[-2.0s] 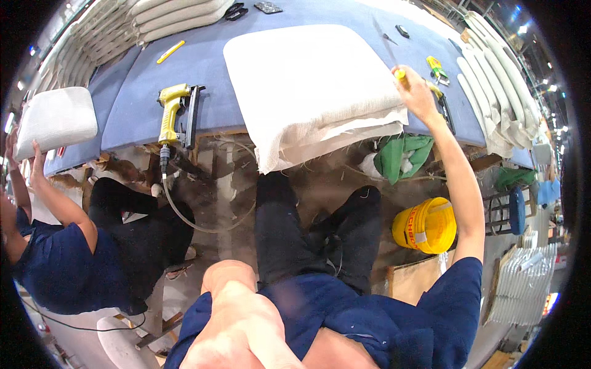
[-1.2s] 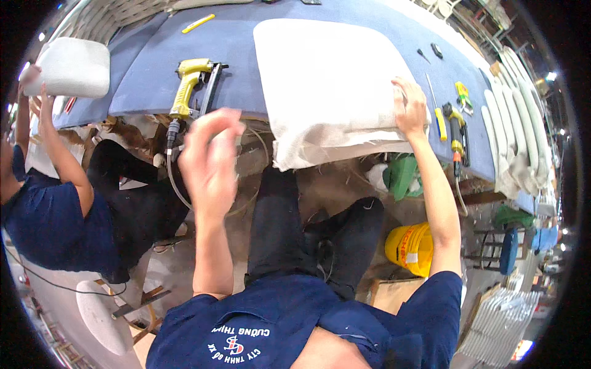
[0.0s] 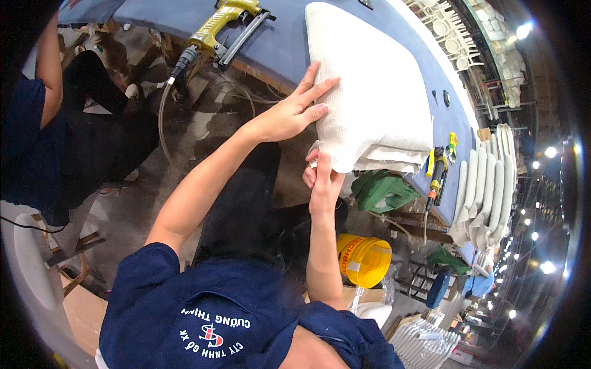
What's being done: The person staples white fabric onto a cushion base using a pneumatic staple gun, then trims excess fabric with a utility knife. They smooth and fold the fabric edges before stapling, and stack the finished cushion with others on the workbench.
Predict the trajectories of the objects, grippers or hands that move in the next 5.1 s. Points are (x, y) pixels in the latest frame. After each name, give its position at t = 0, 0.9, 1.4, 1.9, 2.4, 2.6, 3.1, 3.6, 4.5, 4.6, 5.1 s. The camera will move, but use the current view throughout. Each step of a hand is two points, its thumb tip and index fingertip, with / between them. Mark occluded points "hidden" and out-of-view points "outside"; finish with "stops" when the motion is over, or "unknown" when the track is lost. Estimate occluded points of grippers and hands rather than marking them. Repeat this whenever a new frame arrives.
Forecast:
yellow and black staple gun with orange connector: (439, 173) (439, 173) (439, 173) (439, 173) (439, 173) (439, 173) (439, 173) (439, 173) (445, 174) (459, 183) (368, 213)
left hand: (325, 109)/(336, 81) (307, 117)/(346, 96) (323, 117)/(348, 91) (319, 148)/(352, 101) (333, 154)/(355, 109) (333, 156)/(352, 111) (332, 152)/(357, 112) (333, 149)/(355, 112) (343, 144)/(362, 115) stops
right hand: (320, 152)/(313, 154) (337, 168)/(366, 157) (340, 161)/(348, 144) (347, 164)/(354, 147) (345, 158)/(356, 144) (344, 157)/(355, 144) (343, 160)/(350, 149) (351, 159)/(361, 147) (437, 180)/(451, 175) (447, 187)/(457, 187) (353, 208)/(361, 197)

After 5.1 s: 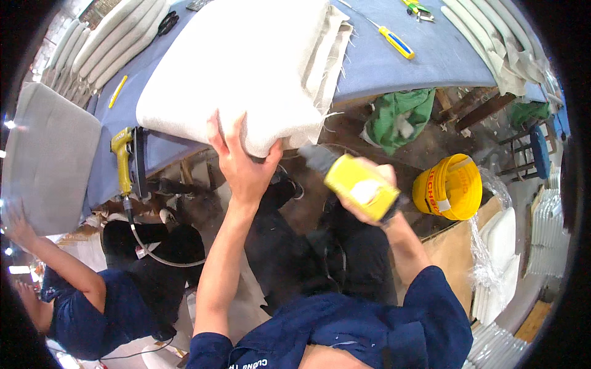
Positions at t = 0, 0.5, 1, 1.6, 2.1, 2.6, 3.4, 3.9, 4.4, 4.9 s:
white fabric-covered cushion: (249, 69) (247, 67) (239, 68) (221, 78) (231, 67) (237, 71) (235, 71) (234, 71) (235, 80) (232, 80)
yellow and black staple gun with orange connector: (356, 184) (318, 175) (408, 103) (426, 48) stops
left hand: (275, 139)/(242, 111) (273, 142)/(242, 114) (276, 138)/(244, 112) (236, 159)/(219, 132) (244, 156)/(220, 110) (244, 159)/(218, 114) (245, 157)/(223, 119) (249, 153)/(229, 124) (233, 146)/(227, 120) (244, 155)/(232, 123)
right hand: (341, 189)/(342, 169) (306, 194)/(307, 170) (393, 116)/(406, 86) (334, 144)/(331, 115) (249, 144)/(250, 141) (255, 154)/(253, 151) (259, 160)/(261, 172) (256, 153)/(253, 158) (253, 150)/(251, 148) (257, 150)/(254, 138)

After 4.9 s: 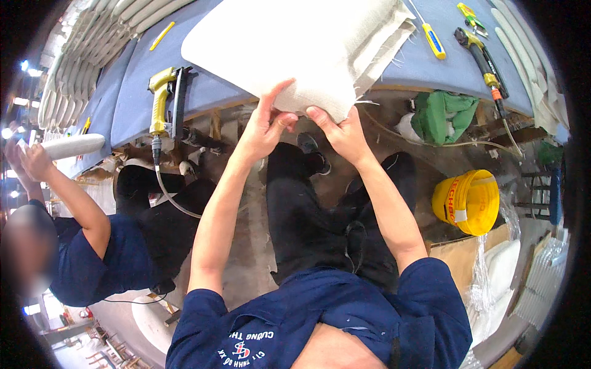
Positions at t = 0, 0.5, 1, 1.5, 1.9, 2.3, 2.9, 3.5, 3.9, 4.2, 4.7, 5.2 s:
white fabric-covered cushion: (297, 39) (294, 29) (283, 29) (287, 29) (288, 29) (281, 34) (277, 33) (281, 38) (301, 40) (301, 46) (301, 43) (306, 30)
yellow and black staple gun with orange connector: (481, 59) (481, 59) (481, 59) (481, 59) (481, 59) (481, 59) (467, 51) (472, 109) (351, 145) (341, 143) (337, 136) (474, 51)
left hand: (294, 114)/(287, 80) (314, 112)/(307, 81) (310, 106)/(299, 72) (310, 111)/(298, 73) (315, 105)/(298, 73) (314, 104)/(299, 74) (312, 105)/(295, 76) (296, 110)/(278, 80) (295, 115)/(279, 84) (287, 117)/(279, 82) (290, 113)/(283, 81) (306, 107)/(293, 76)
right hand: (310, 110)/(309, 98) (329, 107)/(329, 94) (330, 112)/(326, 113) (323, 108)/(316, 118) (323, 110)/(318, 121) (424, 61)/(423, 64) (467, 56)/(473, 43) (473, 113)/(467, 120) (327, 162)/(329, 146) (321, 162)/(324, 138) (322, 155)/(327, 134) (460, 49)/(470, 41)

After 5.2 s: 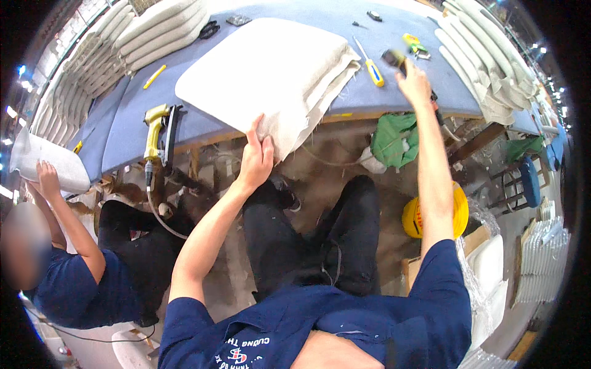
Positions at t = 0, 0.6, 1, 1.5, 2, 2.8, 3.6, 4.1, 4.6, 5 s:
white fabric-covered cushion: (268, 78) (265, 80) (263, 92) (262, 88) (264, 87) (266, 79) (277, 72) (273, 75) (265, 81) (260, 90)
left hand: (269, 140)/(258, 116) (256, 135)/(224, 110) (254, 143)/(237, 115) (266, 139)/(242, 115) (266, 134)/(247, 117) (260, 145)/(251, 119) (303, 296)/(391, 259) (290, 321)/(368, 312) (237, 117)/(228, 101) (248, 124)/(224, 103)
right hand: (396, 75)/(404, 65) (271, 131)/(266, 139) (273, 148)/(265, 152) (273, 149)/(261, 160) (276, 143)/(257, 149) (268, 137)/(266, 134) (265, 124)/(267, 129) (254, 127)/(264, 144) (256, 129)/(254, 127) (262, 136)/(253, 134)

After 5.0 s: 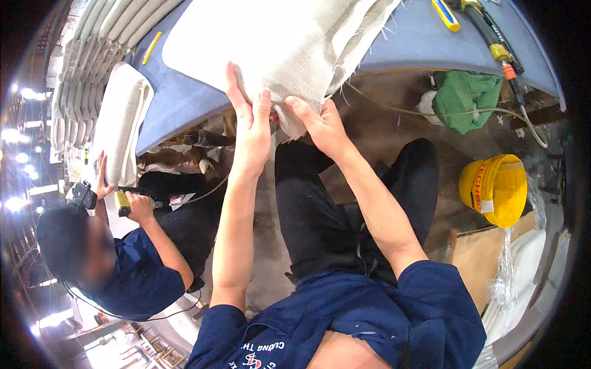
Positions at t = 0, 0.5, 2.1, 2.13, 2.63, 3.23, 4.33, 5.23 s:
white fabric-covered cushion: (275, 37) (273, 42) (275, 13) (273, 13) (275, 14) (279, 12) (244, 35) (272, 26)
yellow and black staple gun with orange connector: (488, 30) (488, 30) (493, 1) (500, 11) (329, 119) (317, 121) (316, 103) (326, 117)
left hand: (264, 90)/(227, 65) (284, 105)/(241, 66) (266, 91)/(252, 65) (266, 93)/(251, 67) (279, 97)/(258, 63) (278, 104)/(260, 71) (173, 41)/(180, 22) (268, 91)/(272, 48)
right hand: (288, 102)/(277, 98) (292, 107)/(283, 121) (482, 25)/(502, 15) (484, 29)/(507, 21) (313, 137)/(314, 112) (309, 138)/(314, 117) (297, 114)/(302, 111) (305, 132)/(310, 113)

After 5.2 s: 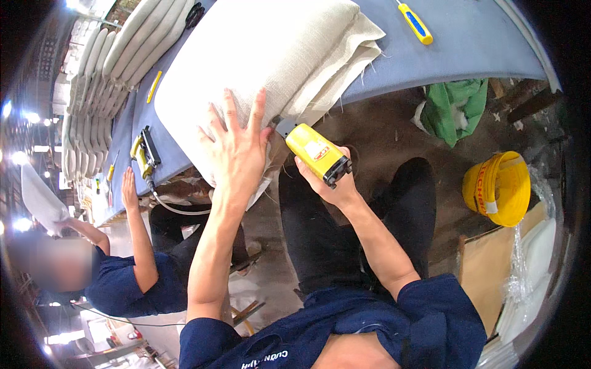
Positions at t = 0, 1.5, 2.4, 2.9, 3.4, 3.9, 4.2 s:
white fabric-covered cushion: (259, 69) (247, 92) (252, 87) (250, 82) (246, 99) (245, 98) (250, 89)
yellow and black staple gun with orange connector: (314, 151) (317, 136) (292, 166) (303, 147) (298, 172) (288, 171) (296, 151)
left hand: (262, 129)/(261, 91) (255, 122)/(240, 92) (245, 140)/(257, 94) (224, 118)/(214, 97) (249, 148)/(255, 111) (249, 155)/(242, 106) (205, 118)/(197, 96)
right hand: (298, 165)/(301, 147) (299, 151)/(304, 143) (284, 181)/(289, 165) (289, 168)/(294, 152) (281, 188)/(285, 168) (280, 191)/(285, 171) (284, 171)/(292, 149)

